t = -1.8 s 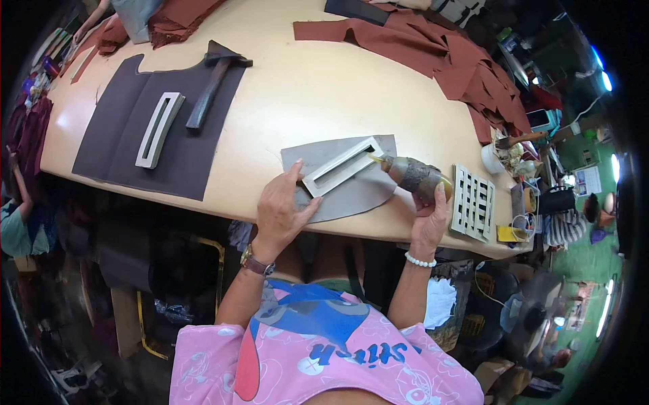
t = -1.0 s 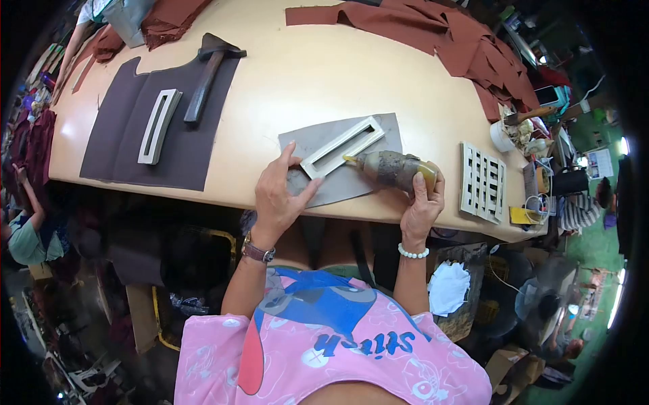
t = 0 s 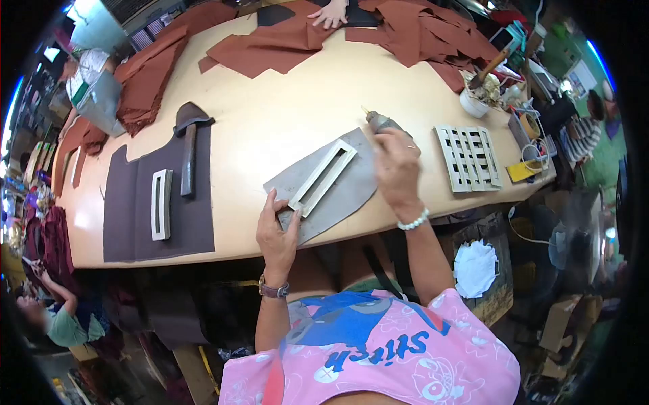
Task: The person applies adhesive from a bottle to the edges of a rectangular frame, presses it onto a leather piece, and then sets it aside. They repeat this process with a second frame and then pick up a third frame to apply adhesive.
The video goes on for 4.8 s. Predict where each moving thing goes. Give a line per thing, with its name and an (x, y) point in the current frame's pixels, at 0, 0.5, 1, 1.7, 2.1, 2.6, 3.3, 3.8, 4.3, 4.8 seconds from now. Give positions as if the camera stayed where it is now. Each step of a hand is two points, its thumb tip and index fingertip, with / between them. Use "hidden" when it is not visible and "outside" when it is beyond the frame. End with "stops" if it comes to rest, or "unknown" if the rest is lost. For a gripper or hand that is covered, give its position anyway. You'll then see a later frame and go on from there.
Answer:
glue bottle with yellow nozzle: (390, 132) (392, 142) (392, 142) (392, 142) (386, 138) (398, 131) (385, 141) (383, 139) (366, 162) (341, 195)
cream rectangular slotted frame: (322, 178) (321, 175) (451, 115) (462, 132) stops
right hand: (376, 150)/(380, 143) (348, 146)/(347, 142) (483, 110)/(479, 108) (495, 123)/(494, 123) (382, 152)/(404, 126) (410, 144)/(429, 122) (397, 136)/(408, 131) (394, 133)/(406, 130) (376, 153)/(388, 150) (360, 178)/(366, 173)

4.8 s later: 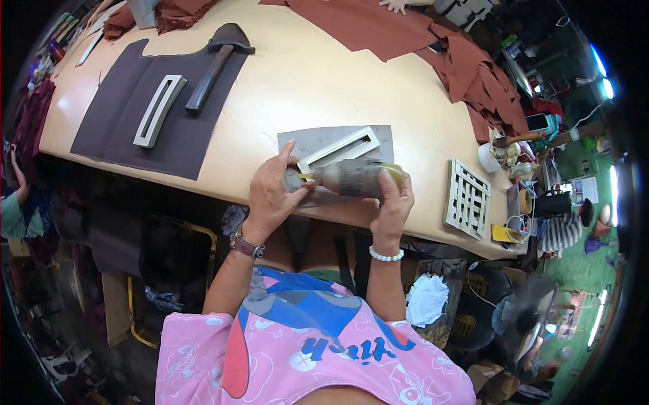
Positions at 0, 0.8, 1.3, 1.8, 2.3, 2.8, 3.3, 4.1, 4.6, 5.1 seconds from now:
glue bottle with yellow nozzle: (355, 178) (417, 170) (371, 190) (401, 168) (410, 150) (410, 156) (410, 156) (410, 156) (415, 151) (419, 149)
cream rectangular slotted frame: (338, 151) (338, 151) (338, 151) (338, 151) (338, 151) (343, 154) (460, 166) (469, 196) stops
left hand: (308, 184)/(293, 140) (307, 184)/(295, 141) (300, 175)/(289, 140) (296, 171)/(288, 140) (302, 176)/(291, 141) (304, 177)/(294, 143) (300, 177)/(291, 142) (300, 176)/(290, 141) (307, 183)/(293, 143) (308, 184)/(294, 142)
right hand: (384, 171)/(388, 169) (434, 173)/(438, 172) (390, 193)/(402, 187) (428, 176)/(424, 169) (385, 152)/(393, 140) (384, 144)/(386, 135) (494, 175)/(489, 171) (498, 196)/(498, 193) (417, 160)/(435, 153) (430, 156)/(443, 149)

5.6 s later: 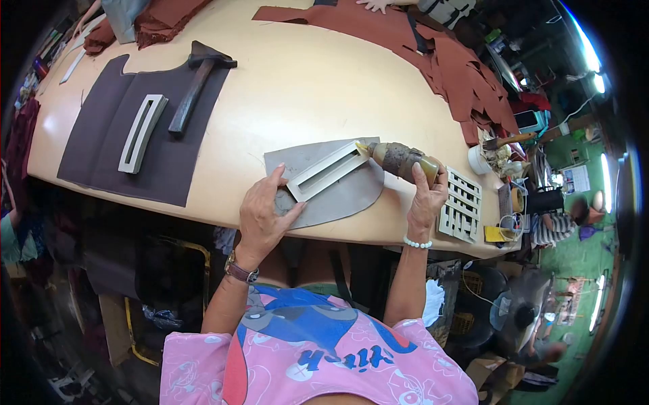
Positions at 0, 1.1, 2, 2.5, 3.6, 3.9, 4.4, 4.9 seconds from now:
glue bottle with yellow nozzle: (404, 162) (343, 194) (410, 181) (370, 200) (403, 167) stops
cream rectangular slotted frame: (328, 171) (328, 171) (328, 171) (328, 171) (328, 171) (327, 170) (414, 174) (456, 230)
right hand: (416, 165)/(427, 158) (356, 196)/(372, 180) (424, 184)/(430, 180) (387, 206)/(399, 195) (370, 162)/(372, 154) (366, 160)/(366, 154) (459, 175)/(452, 172) (486, 237)/(483, 236)

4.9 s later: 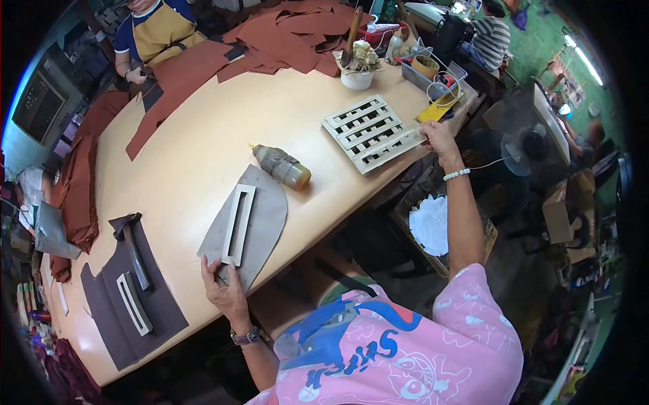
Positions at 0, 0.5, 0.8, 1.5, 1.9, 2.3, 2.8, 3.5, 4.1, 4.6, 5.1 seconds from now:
glue bottle with yellow nozzle: (282, 167) (282, 167) (277, 164) (275, 163) (271, 164) (272, 163) (269, 183) (273, 208) (294, 173) (296, 170) (282, 220)
right hand: (419, 129)/(417, 130) (305, 151)/(311, 131) (276, 179)/(288, 147) (278, 163)/(287, 139) (272, 161)/(280, 148) (272, 160)/(279, 148) (267, 179)/(275, 167) (273, 200)/(275, 185) (296, 176)/(305, 156) (296, 174)/(304, 156) (282, 225)/(287, 203)

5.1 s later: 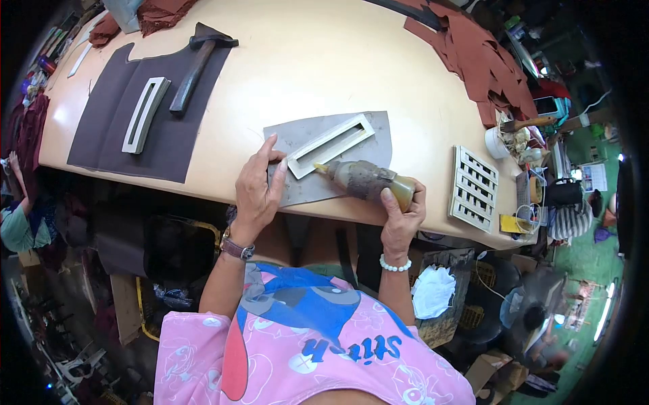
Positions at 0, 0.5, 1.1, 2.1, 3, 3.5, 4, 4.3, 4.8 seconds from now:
glue bottle with yellow nozzle: (370, 182) (405, 170) (348, 193) (398, 145) stops
cream rectangular slotted frame: (331, 146) (331, 146) (331, 146) (331, 146) (341, 146) (525, 183) (495, 201) stops
left hand: (282, 164)/(272, 135) (284, 166)/(273, 136) (278, 160)/(272, 135) (289, 170)/(274, 136) (287, 170)/(276, 137) (284, 169)/(274, 138) (286, 169)/(277, 137) (286, 169)/(277, 138) (292, 173)/(275, 139)
right hand: (380, 191)/(400, 179) (421, 178)/(429, 172) (364, 197)/(383, 186) (393, 142)/(402, 131) (388, 125)/(390, 122) (521, 222)/(526, 217) (500, 225)/(504, 222) (497, 231)/(501, 231) (441, 169)/(455, 170)

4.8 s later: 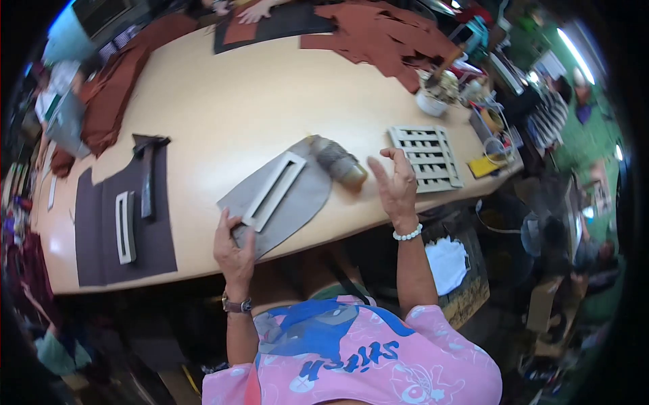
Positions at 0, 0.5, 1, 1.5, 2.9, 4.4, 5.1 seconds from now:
glue bottle with yellow nozzle: (338, 161) (345, 157) (347, 148) (340, 149) (328, 189) (308, 222) (327, 202)
left hand: (252, 228)/(225, 208) (257, 231)/(225, 207) (257, 231)/(224, 206) (258, 232)/(224, 206) (258, 232)/(215, 205) (237, 227)/(220, 206) (247, 229)/(221, 206)
right hand: (369, 162)/(388, 154) (339, 175)/(359, 151) (351, 150)/(366, 131) (340, 149)/(353, 136) (333, 181)/(336, 170) (312, 220)/(322, 205) (323, 220)/(333, 195)

